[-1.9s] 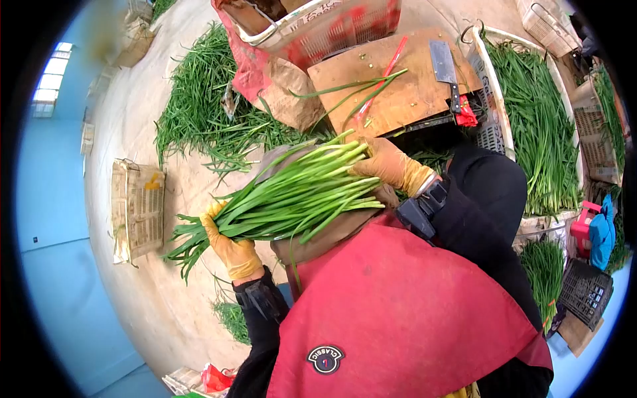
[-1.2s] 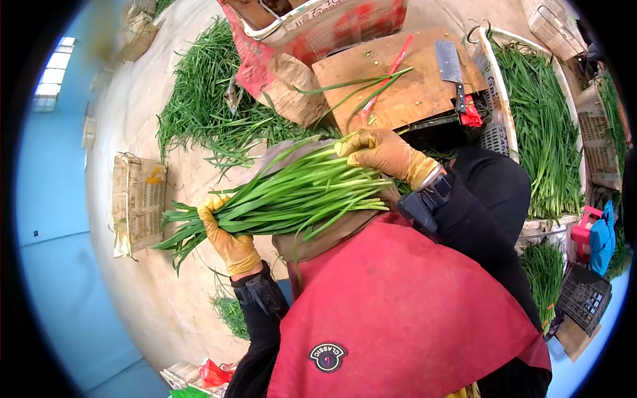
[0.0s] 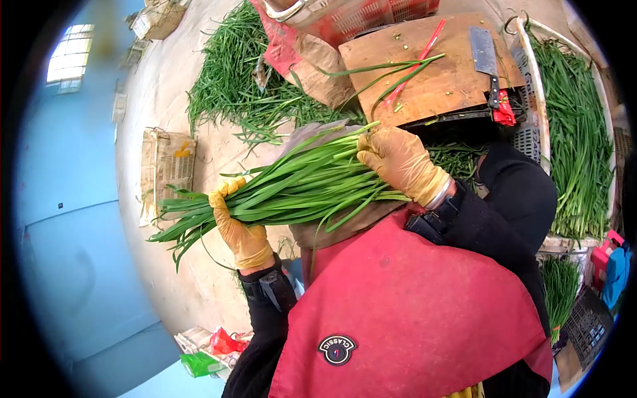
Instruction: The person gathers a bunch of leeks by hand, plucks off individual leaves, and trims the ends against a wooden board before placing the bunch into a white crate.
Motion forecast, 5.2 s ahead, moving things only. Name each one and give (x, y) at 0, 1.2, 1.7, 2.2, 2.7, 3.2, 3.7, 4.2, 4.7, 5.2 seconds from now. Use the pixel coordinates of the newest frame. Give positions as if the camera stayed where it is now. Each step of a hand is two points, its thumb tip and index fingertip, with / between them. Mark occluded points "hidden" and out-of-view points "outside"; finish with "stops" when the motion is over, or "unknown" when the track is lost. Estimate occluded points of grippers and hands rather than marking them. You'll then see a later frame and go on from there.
bunch of green leeks: (289, 189) (293, 204) (290, 207) (286, 204) (288, 203) (287, 207) (287, 204) (285, 204) (279, 205) (257, 194)
left hand: (213, 196)/(223, 190) (211, 219)/(220, 214) (211, 218)/(218, 212) (208, 220)/(215, 214) (207, 223)/(216, 216) (206, 223)/(215, 216) (205, 223)/(215, 214) (204, 223)/(213, 214) (202, 224)/(212, 215) (175, 201)/(186, 184)
right hand: (362, 157)/(364, 146) (422, 142)/(423, 140) (355, 174)/(342, 159) (340, 166)/(337, 158) (439, 141)/(438, 138) (381, 183)/(388, 177) (382, 166)/(399, 161) (404, 154)/(404, 141) (444, 155)/(446, 154) (379, 192)/(369, 178)

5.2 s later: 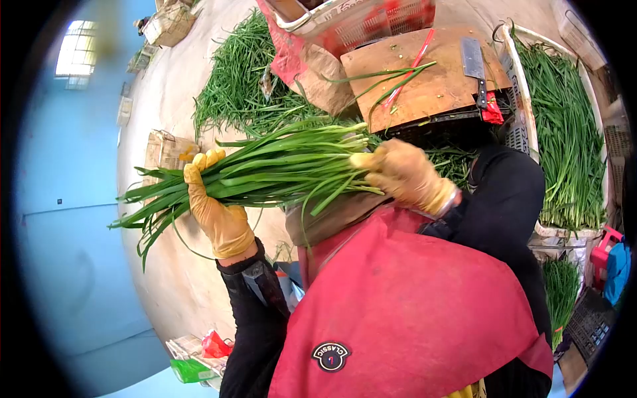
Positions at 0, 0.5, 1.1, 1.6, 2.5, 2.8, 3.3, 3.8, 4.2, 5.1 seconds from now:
bunch of green leeks: (264, 171) (262, 128) (329, 196) (330, 206) (348, 188) (359, 175) (375, 170) (371, 168) (363, 175) (363, 175)
left hand: (189, 171)/(201, 158) (165, 118)/(184, 102) (311, 256)/(317, 248) (304, 279)/(325, 275) (330, 180)/(367, 170) (350, 153)/(366, 136) (364, 166)/(383, 171) (360, 156)/(384, 162) (352, 172)/(375, 169) (345, 168)/(370, 167)
right hand: (372, 174)/(363, 161) (403, 169)/(405, 170) (423, 136)/(369, 142) (381, 116)/(352, 129) (398, 104)/(353, 92) (432, 109)/(386, 109) (421, 144)/(397, 129) (418, 133)/(406, 112) (505, 81)/(501, 69) (403, 148)/(395, 154)

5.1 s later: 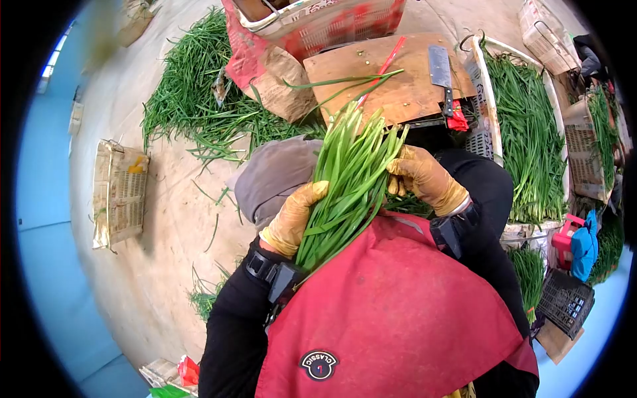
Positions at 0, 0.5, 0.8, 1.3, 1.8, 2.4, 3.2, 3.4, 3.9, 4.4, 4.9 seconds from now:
bunch of green leeks: (346, 191) (346, 190) (340, 191) (336, 187) (333, 191) (347, 183) (352, 180) stops
left hand: (328, 185)/(352, 182) (334, 187)/(354, 180) (318, 185)/(344, 180) (315, 179)/(341, 175) (315, 183)/(343, 176) (352, 216)/(356, 176) (342, 193)/(356, 174) (334, 186)/(351, 178) (328, 182)/(352, 180) (342, 192)/(361, 183) (334, 191)/(359, 182)
right hand: (388, 162)/(377, 167) (385, 131)/(381, 144) (468, 94)/(453, 93) (402, 170)/(391, 151) (364, 178)/(354, 168) (412, 132)/(395, 132) (402, 143)/(384, 155) (390, 137)/(372, 130) (403, 148)/(382, 129) (396, 141)/(388, 122) (454, 104)/(453, 93)

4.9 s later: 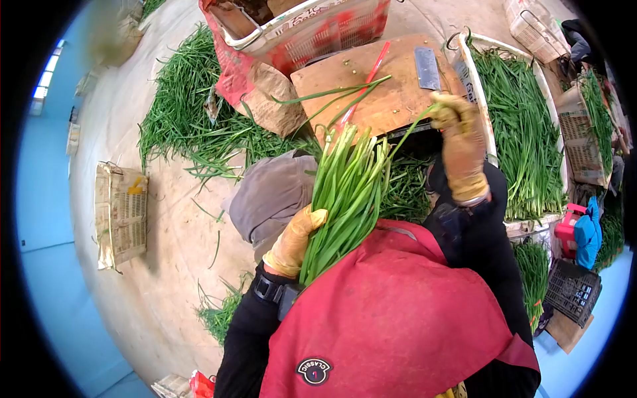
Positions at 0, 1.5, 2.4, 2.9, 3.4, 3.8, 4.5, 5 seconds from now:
left hand: (323, 211)/(349, 199) (333, 214)/(347, 200) (332, 210)/(345, 200) (335, 212)/(349, 201) (346, 226)/(354, 200) (341, 224)/(353, 199) (337, 220)/(353, 201) (335, 216)/(350, 202)
right hand: (439, 113)/(437, 101) (369, 146)/(367, 151) (377, 147)/(378, 151) (380, 138)/(381, 138) (384, 154)/(372, 154) (422, 100)/(408, 111) (381, 152)/(379, 145) (391, 161)/(386, 152)

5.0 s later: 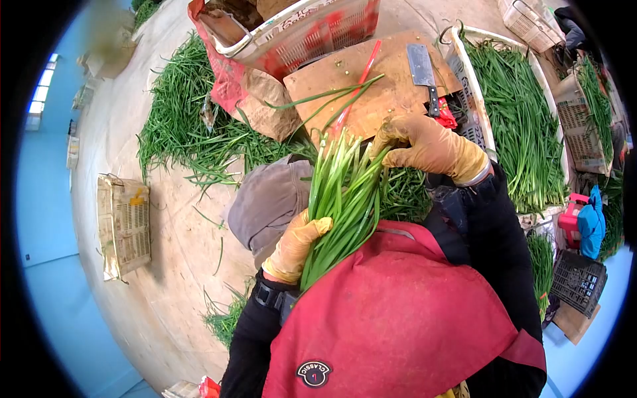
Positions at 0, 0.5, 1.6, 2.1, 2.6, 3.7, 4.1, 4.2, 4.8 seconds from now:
bunch of green leeks: (343, 205) (344, 207) (337, 212) (339, 215) (337, 221) (339, 214) (340, 211) (337, 210) (323, 211)
single leek stalk: hidden hidden (455, 35) (328, 154) (330, 244) (338, 227) hidden hidden hidden
left hand: (330, 223)/(345, 207) (328, 224)/(346, 207) (318, 233)/(342, 210) (312, 222)/(342, 211) (335, 249)/(351, 212) (334, 247)/(351, 208) (332, 241)/(351, 205) (326, 240)/(347, 205) (311, 244)/(334, 205)
right hand: (384, 165)/(379, 155) (388, 156)/(386, 154) (540, 89)/(529, 89) (477, 138)/(463, 133) (386, 160)/(385, 159) (418, 182)/(413, 174) (394, 164)/(380, 146) (424, 135)/(414, 125) (432, 195)/(423, 182)

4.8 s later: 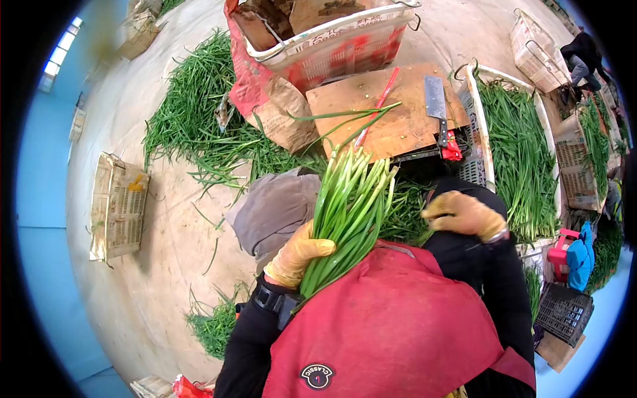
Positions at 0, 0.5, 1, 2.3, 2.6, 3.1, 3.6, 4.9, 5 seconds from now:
bunch of green leeks: (346, 217) (353, 216) (366, 215) (359, 190) (355, 190) (362, 203) (367, 218) (407, 198) (421, 181)
left hand: (336, 245)/(355, 215) (350, 253)/(369, 219) (368, 254)/(378, 220) (356, 219)/(359, 202) (352, 217)/(357, 202) (357, 234)/(368, 207) (361, 260)/(373, 222) (281, 254)/(289, 236) (262, 232)/(266, 209)
right hand: (438, 216)/(431, 204) (380, 193)/(372, 190) (408, 168)/(402, 170) (401, 216)/(412, 213) (397, 230)/(402, 232) (399, 134)/(388, 132) (408, 156)/(399, 152) (526, 135)/(515, 120) (537, 136)/(527, 121)

